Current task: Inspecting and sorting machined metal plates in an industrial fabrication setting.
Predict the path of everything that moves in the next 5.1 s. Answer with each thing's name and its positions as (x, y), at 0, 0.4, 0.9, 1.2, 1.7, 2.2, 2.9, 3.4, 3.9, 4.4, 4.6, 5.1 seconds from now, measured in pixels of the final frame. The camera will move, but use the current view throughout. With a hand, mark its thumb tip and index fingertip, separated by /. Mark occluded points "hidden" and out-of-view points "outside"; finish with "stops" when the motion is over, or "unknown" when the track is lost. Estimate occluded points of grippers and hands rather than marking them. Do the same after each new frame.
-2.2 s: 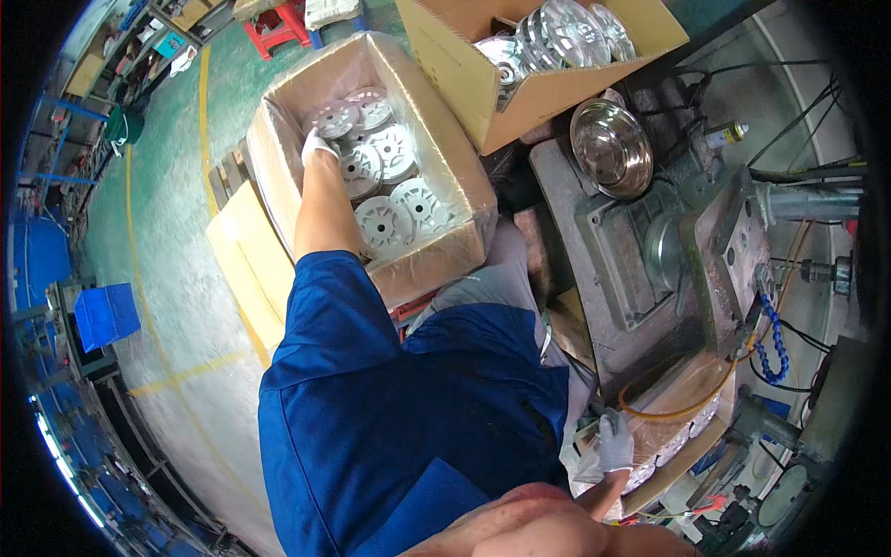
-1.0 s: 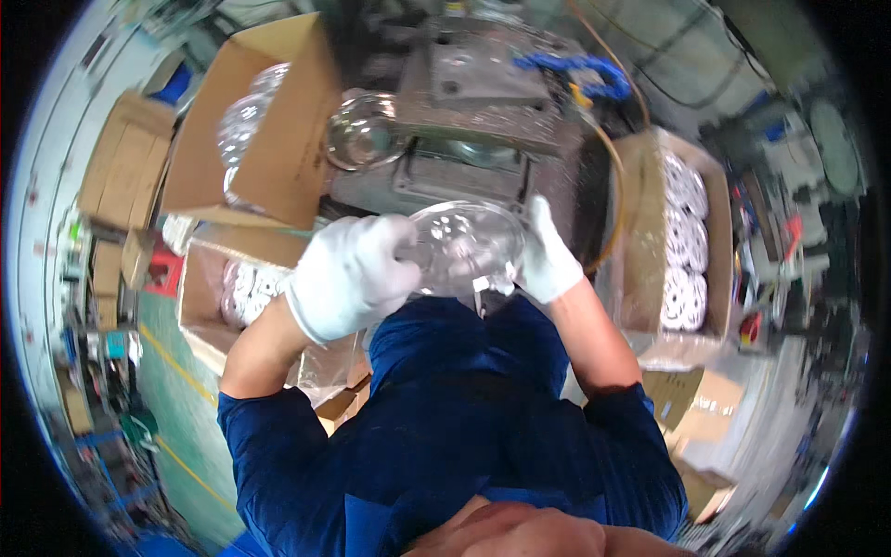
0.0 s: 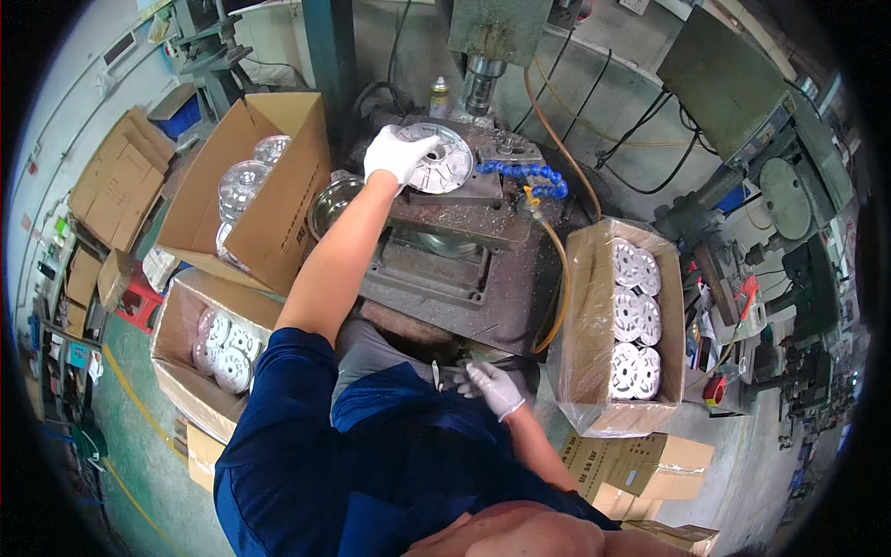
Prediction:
round silver machined metal plate: (433, 157) (441, 160) (436, 161) (440, 162) (440, 163) (439, 164) (440, 163) (440, 161) (362, 176) (376, 346) (432, 359) (645, 282)
left hand: (431, 144)/(397, 135) (436, 148)/(407, 147) (433, 147)/(404, 144) (441, 146)/(413, 151) (439, 149)/(408, 152) (435, 146)/(407, 149) (437, 147)/(405, 149) (439, 146)/(407, 146) (342, 158)/(340, 162) (388, 334)/(402, 356) (430, 340)/(444, 357) (370, 300)/(385, 319)
right hand: (469, 367)/(462, 364) (484, 366)/(477, 367) (471, 367)/(467, 366) (457, 366)/(449, 373) (464, 360)/(450, 367) (467, 359)/(452, 366) (467, 358)/(452, 366) (469, 357)/(453, 364) (471, 361)/(455, 366) (439, 359)/(443, 328) (475, 366)/(471, 354) (656, 290)/(654, 290)

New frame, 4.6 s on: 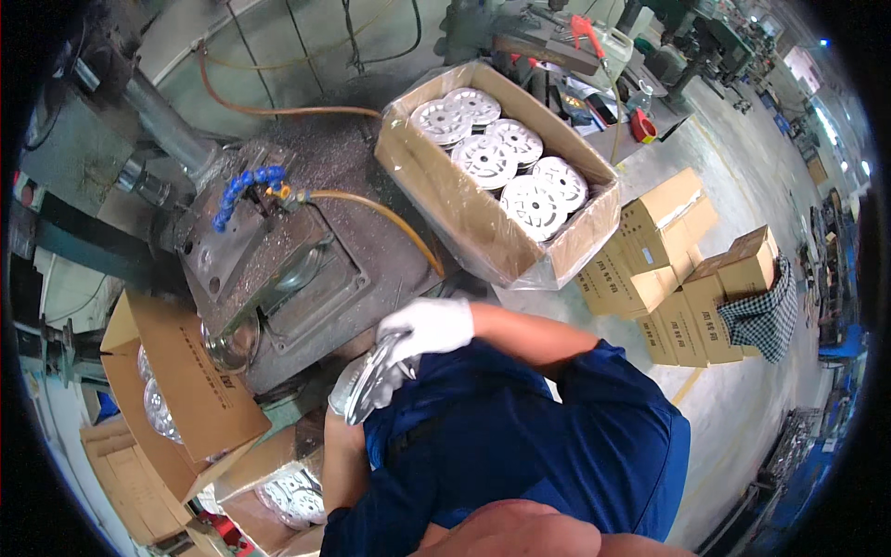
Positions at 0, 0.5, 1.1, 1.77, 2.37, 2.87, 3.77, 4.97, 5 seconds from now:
round silver machined metal plate: (370, 377) (482, 112) (476, 98) stops
round silver machined metal plate: hidden hidden hidden (355, 477) (357, 483) (277, 493) (331, 322) (223, 235) (222, 234)
left hand: (359, 360)/(383, 357) (300, 375)/(326, 372) (283, 412)/(298, 408) (337, 505)/(324, 504) (339, 487)/(341, 495) (268, 514)/(268, 507) (329, 391)/(285, 369) (206, 229)/(181, 247) (205, 228)/(174, 247)
right hand: (394, 358)/(388, 345) (498, 110)/(497, 110) (483, 106)/(491, 102) (445, 311)/(443, 311) (428, 309)/(426, 305) (411, 337)/(411, 339) (341, 325)/(329, 314) (418, 342)/(422, 339) (416, 344)/(421, 338)

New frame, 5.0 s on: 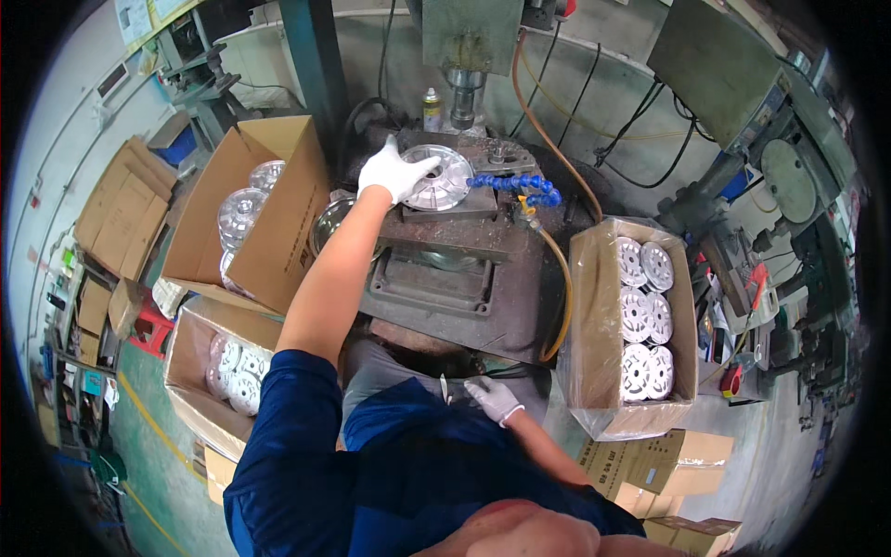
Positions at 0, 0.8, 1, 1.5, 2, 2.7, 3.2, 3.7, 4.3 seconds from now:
left hand: (435, 162)/(391, 143) (433, 160)/(384, 130) (432, 159)/(391, 138) (421, 161)/(390, 162) (429, 158)/(396, 161) (431, 164)/(399, 168) stops
right hand: (469, 384)/(471, 383) (468, 386)/(475, 382) (470, 387)/(478, 383) (475, 388)/(484, 383) (474, 385)/(482, 381) (476, 384)/(483, 380) (476, 383)/(477, 380) (464, 378)/(450, 386) (470, 372)/(453, 380)

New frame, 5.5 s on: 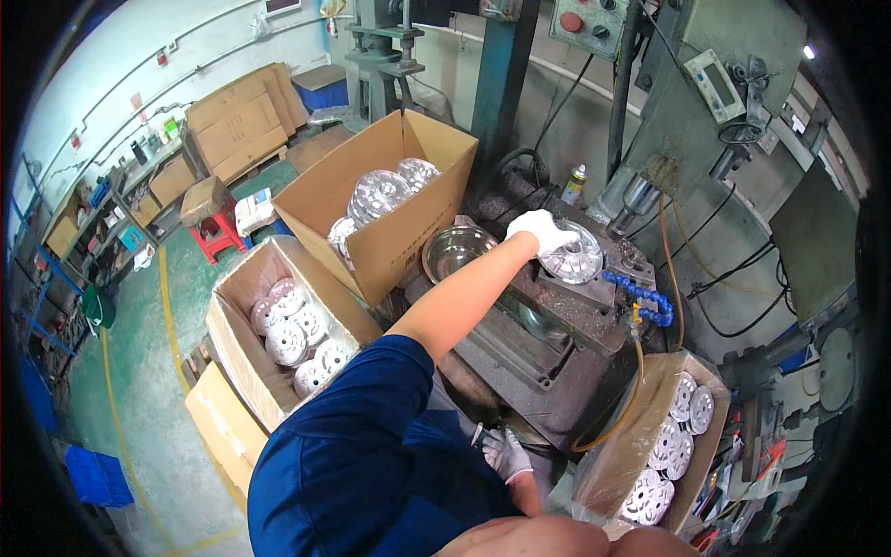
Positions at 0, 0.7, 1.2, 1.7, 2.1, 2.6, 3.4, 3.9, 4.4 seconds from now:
round silver machined metal plate: (569, 252) (561, 242) (545, 236) (364, 232) (458, 414) (681, 454) stops
left hand: (577, 239)/(546, 229) (557, 208)/(539, 202) (543, 203)/(532, 207) (409, 251)/(421, 250) (485, 400)/(478, 413) (482, 365)/(483, 387) (440, 346)/(444, 365) (390, 329)/(396, 336) (275, 351)/(277, 341)
right hand: (510, 430)/(491, 431) (507, 429)/(488, 428) (500, 427)/(480, 427) (493, 430)/(478, 425) (511, 438)/(517, 416) (683, 464)/(682, 462) (665, 457)/(676, 460) (689, 477)/(696, 471) (576, 464)/(576, 462)

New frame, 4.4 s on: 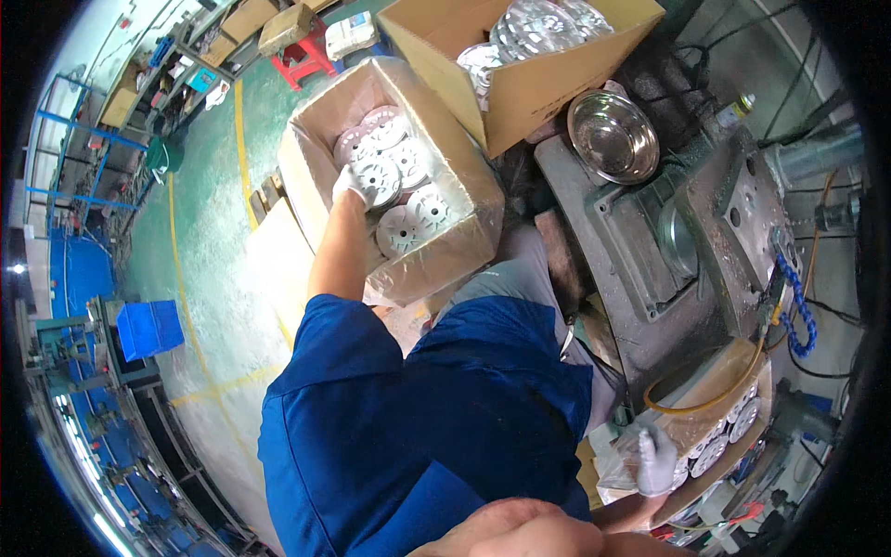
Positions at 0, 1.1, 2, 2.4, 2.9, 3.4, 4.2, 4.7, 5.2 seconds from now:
round silver machined metal plate: (373, 180) (368, 119) (662, 335) (679, 283) (726, 208) (737, 190) (734, 187) (730, 181) (727, 181)
left hand: (350, 195)/(353, 184) (321, 123)/(335, 115) (670, 280)/(676, 249) (693, 282)/(685, 222) (741, 204)/(724, 140) (756, 183)/(730, 114) (751, 186)/(730, 100) (746, 178)/(712, 134) (742, 176)/(712, 133)
right hand: (652, 429)/(648, 420) (640, 398)/(639, 383) (703, 362)/(718, 340) (688, 323)/(718, 304) (644, 343)/(644, 324) (591, 373)/(588, 366) (583, 364)/(588, 358) (577, 349)/(570, 342) (574, 335)/(561, 328)

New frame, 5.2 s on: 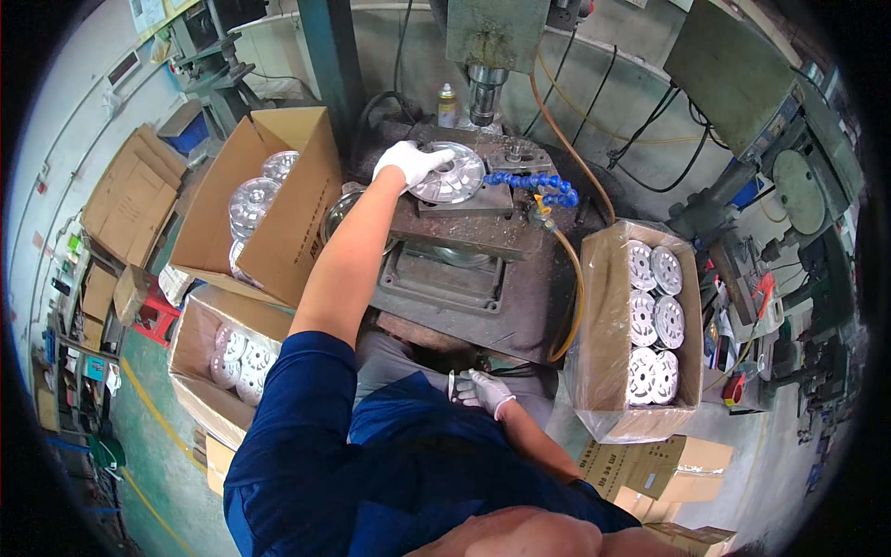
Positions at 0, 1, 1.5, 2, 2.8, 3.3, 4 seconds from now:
round silver machined metal plate: (445, 173) (449, 174) (449, 173) (449, 172) (320, 249) (476, 360) (664, 375)
right hand: (471, 372)/(459, 376) (472, 372)/(459, 377) (473, 371)/(460, 376) (473, 370)/(460, 375) (465, 382)/(458, 376) (532, 376)/(535, 365) (689, 377)/(700, 382)

